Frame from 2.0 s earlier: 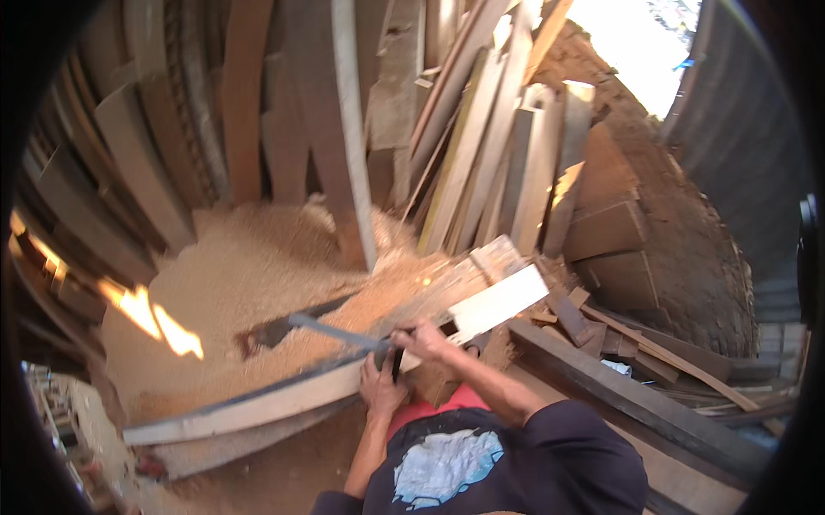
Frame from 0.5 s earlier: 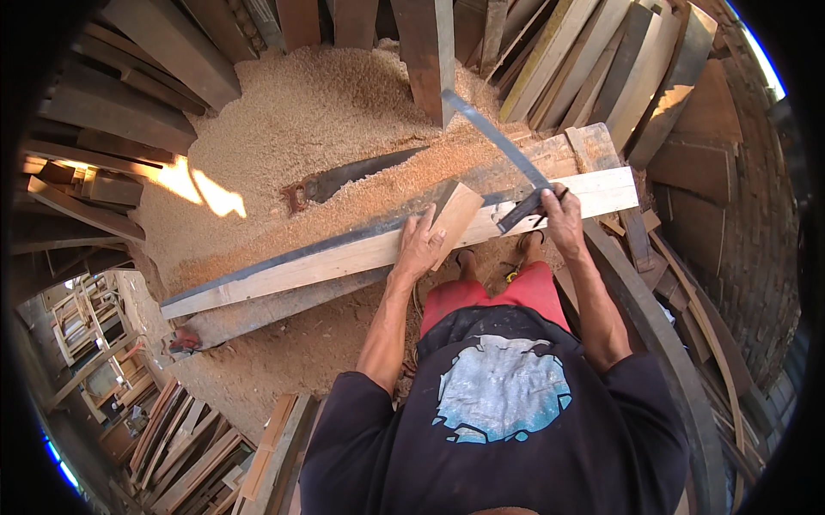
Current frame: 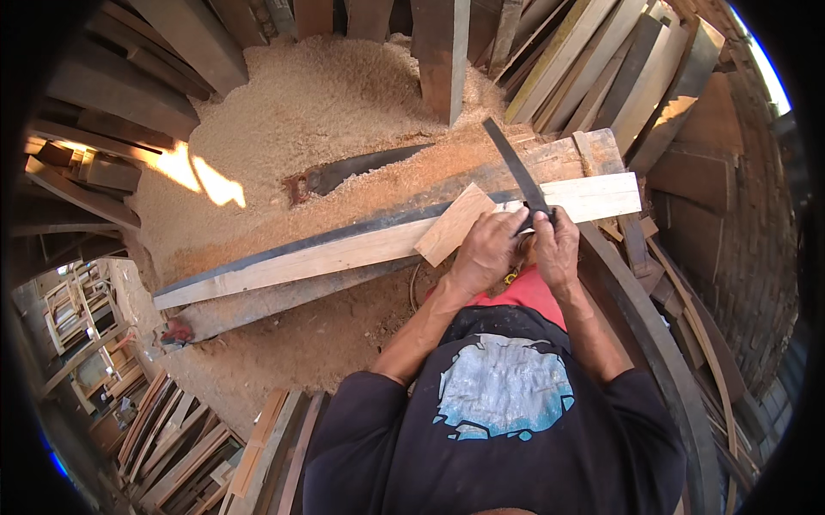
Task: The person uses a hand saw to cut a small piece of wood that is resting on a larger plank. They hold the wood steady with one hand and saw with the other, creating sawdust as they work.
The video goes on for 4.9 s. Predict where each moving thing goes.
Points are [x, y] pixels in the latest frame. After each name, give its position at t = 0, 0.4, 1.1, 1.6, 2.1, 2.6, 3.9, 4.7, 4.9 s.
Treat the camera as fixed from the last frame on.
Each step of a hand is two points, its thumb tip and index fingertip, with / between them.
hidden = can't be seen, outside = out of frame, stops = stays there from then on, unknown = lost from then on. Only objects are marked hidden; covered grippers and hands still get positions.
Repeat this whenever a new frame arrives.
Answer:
metal try square with black handle: [521, 174] [455, 183] [459, 217] [459, 215] [458, 215] [474, 223] [545, 216] [463, 211] [468, 218]
small wooden block: [454, 224] [454, 224] [462, 205] [462, 203] [461, 203] [464, 205] [463, 212] [467, 205] [483, 219]
black pencil: hidden hidden hidden hidden hidden [496, 196] [536, 245] [521, 248] [508, 252]
left hand: [515, 247]/[513, 209] [418, 195]/[426, 189] [465, 265]/[460, 220] [467, 263]/[463, 216] [468, 263]/[462, 215] [467, 262]/[462, 217] [471, 248]/[432, 202] [459, 244]/[447, 212] [462, 258]/[460, 226]
right hand: [541, 214]/[536, 217] [497, 207]/[504, 202] [472, 237]/[473, 217] [477, 229]/[475, 214] [478, 228]/[476, 213] [495, 194]/[497, 188] [516, 221]/[518, 235] [503, 249]/[497, 247] [493, 256]/[491, 252]

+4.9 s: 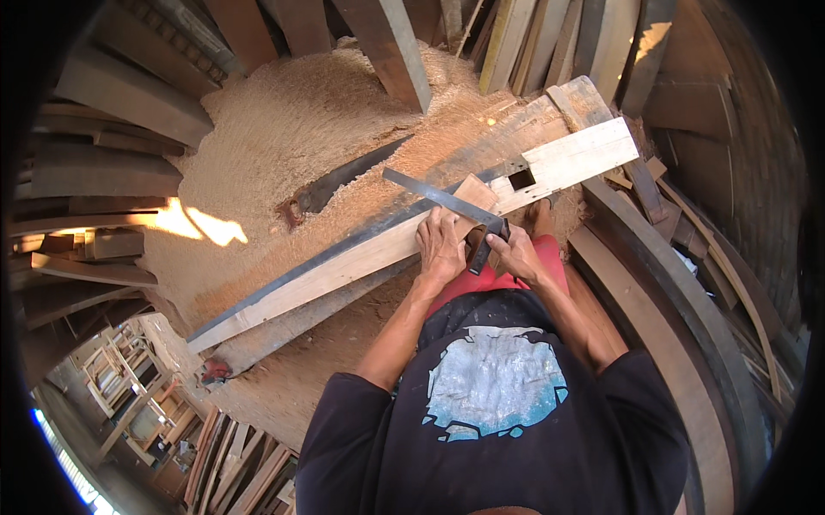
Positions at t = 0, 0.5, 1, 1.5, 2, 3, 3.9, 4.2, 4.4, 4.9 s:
metal try square with black handle: [456, 205] [438, 194] [440, 192] [436, 191] [435, 187] [435, 188] [428, 183] [435, 187] stops
black pencil: [505, 230] [485, 225] [488, 220] [488, 218] [487, 215] [487, 215] [483, 187] [498, 210] [499, 202] hidden
left hand: [460, 245]/[451, 215] [466, 250]/[463, 210] [465, 242]/[472, 212] [469, 240]/[471, 209] [468, 239]/[472, 208] [472, 239]/[473, 207] [477, 241]/[473, 207] [477, 240]/[474, 208] [475, 241]/[473, 208] [473, 239]/[447, 198]
right hand: [490, 238]/[488, 234] [466, 234]/[463, 233] [466, 227]/[466, 223] [467, 227]/[468, 223] [468, 224]/[469, 217] [470, 224]/[465, 218] [476, 189]/[475, 189] [493, 210]/[500, 212] [492, 203]/[495, 206] [479, 216]/[483, 210]

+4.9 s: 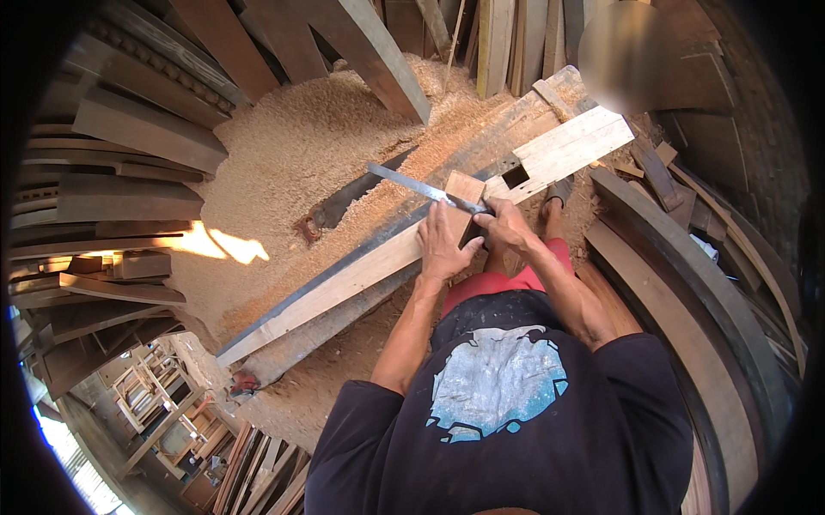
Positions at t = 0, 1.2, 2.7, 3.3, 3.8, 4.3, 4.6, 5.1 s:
metal try square with black handle: [436, 194] [429, 184] [435, 184] [437, 180] [436, 178] [558, 142] [529, 139] [450, 148]
small wooden block: [460, 201] [469, 195] [466, 195] [469, 193] [470, 191] [431, 210] [407, 221] [385, 274]
black pencil: hidden [487, 213] [514, 197] [484, 201] hidden hidden hidden hidden
left hand: [476, 241]/[447, 203] [464, 237]/[464, 207] [470, 236]/[469, 207] [471, 235]/[470, 206] [471, 230]/[453, 195] [426, 207]/[428, 196] [382, 221]/[412, 208] [365, 288]/[389, 261]
right hand: [479, 218]/[484, 212] [468, 217]/[467, 218] [497, 198]/[503, 193] [493, 198]/[497, 202] [475, 211]/[473, 212] [568, 181]/[563, 189] [538, 186]/[536, 196] [475, 188]/[481, 185]

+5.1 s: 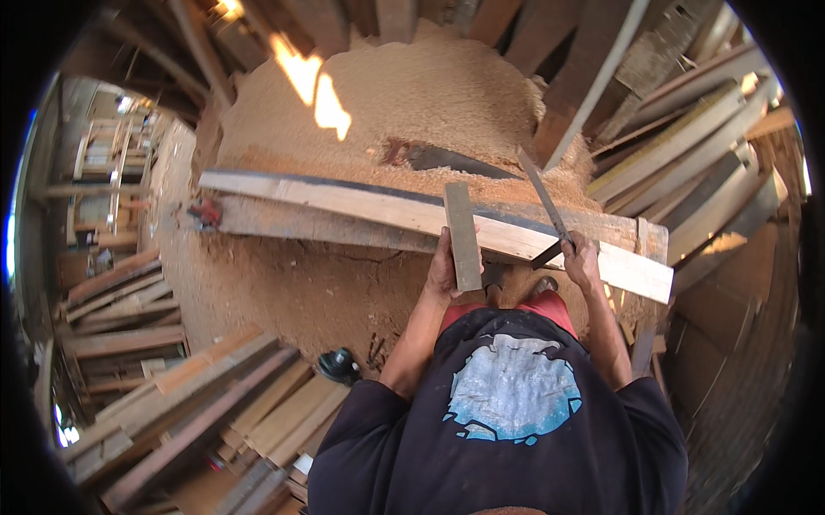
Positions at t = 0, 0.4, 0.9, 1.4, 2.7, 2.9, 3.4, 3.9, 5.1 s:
metal try square with black handle: [547, 203] [512, 201] [493, 240] [436, 260] [354, 310] stops
small wooden block: [463, 236] [439, 274] [429, 304] [365, 328] [341, 365] [342, 348] [337, 329] [347, 339] [344, 360]
left hand: [440, 231]/[473, 230] [438, 282]/[431, 263] [419, 307]/[421, 290] [353, 331]/[359, 316] [326, 369]/[333, 360] [326, 351]/[334, 343] [322, 330]/[331, 322] [330, 342]/[337, 333] [329, 364]/[335, 354]
right hand: [564, 242]/[567, 244] [543, 241]/[545, 240] [498, 260]/[500, 256] [405, 278]/[412, 276] [391, 209]/[386, 178] [433, 220]/[419, 184] [439, 224]/[420, 190] [441, 219]/[424, 184] [437, 215]/[420, 183]

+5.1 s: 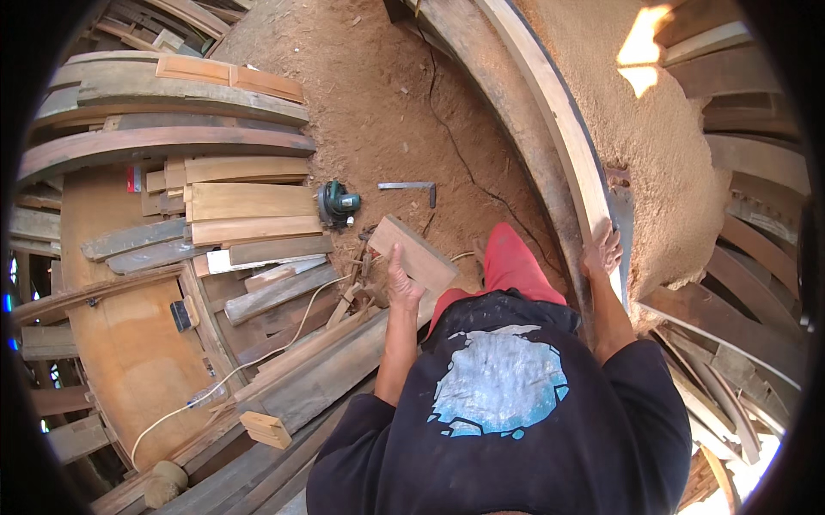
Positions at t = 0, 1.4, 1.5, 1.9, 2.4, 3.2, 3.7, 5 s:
small wooden block: [412, 256] [462, 226] [465, 227] [466, 227] [491, 224] [574, 200] [589, 205] [586, 205]
left hand: [397, 247]/[404, 238] [453, 211]/[462, 208] [457, 210]/[466, 208] [459, 210]/[467, 207] [481, 214]/[482, 202] [559, 200]/[547, 202] [581, 194]/[575, 184] [569, 214]/[580, 184]
right hand: [586, 248]/[610, 222] [583, 255]/[604, 225] [583, 257]/[604, 225] [581, 239]/[613, 216] [571, 238]/[600, 204] [599, 212]/[594, 214] [618, 198]/[616, 201] [673, 256]/[676, 248]

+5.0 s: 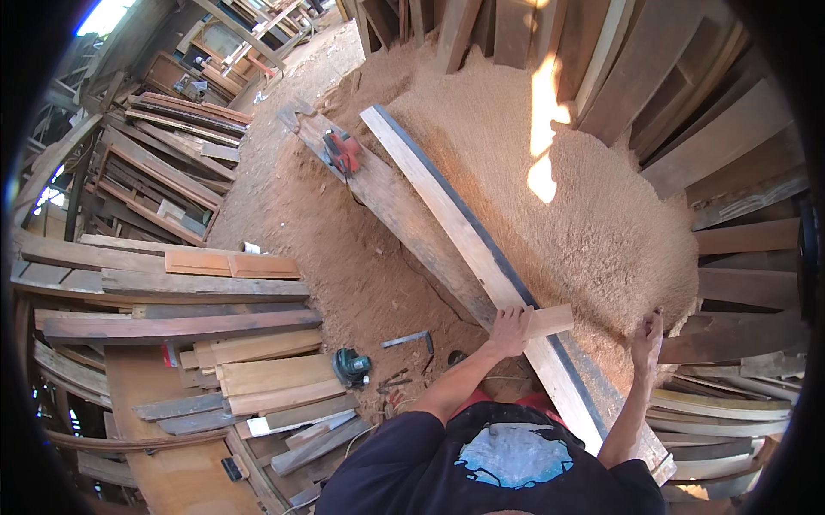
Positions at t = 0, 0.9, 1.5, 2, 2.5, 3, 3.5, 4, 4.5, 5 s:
small wooden block: [541, 323] [373, 381] [378, 360] [327, 284] [301, 191] [303, 146] [325, 121] [313, 120] stops
hand saw with reddish handle: hidden [389, 264] [310, 228] [289, 165] [319, 113] [326, 108] [335, 101] [319, 100] [314, 121] [306, 112]
left hand: [528, 339]/[529, 308] [390, 390]/[377, 391] [390, 361]/[382, 368] [344, 299]/[335, 306] [313, 214]/[305, 206] [311, 168]/[305, 155] [323, 139]/[326, 125] [311, 193]/[313, 194] [292, 214]/[293, 220] [268, 196]/[268, 200]
right hand: [642, 327]/[644, 317] [368, 284]/[371, 270] [312, 225]/[321, 224] [292, 161]/[300, 160] [306, 123]/[314, 122] [310, 113]/[318, 113] [306, 108]/[315, 109] [292, 109]/[301, 110] [288, 137]/[296, 136] [284, 134]/[293, 133]

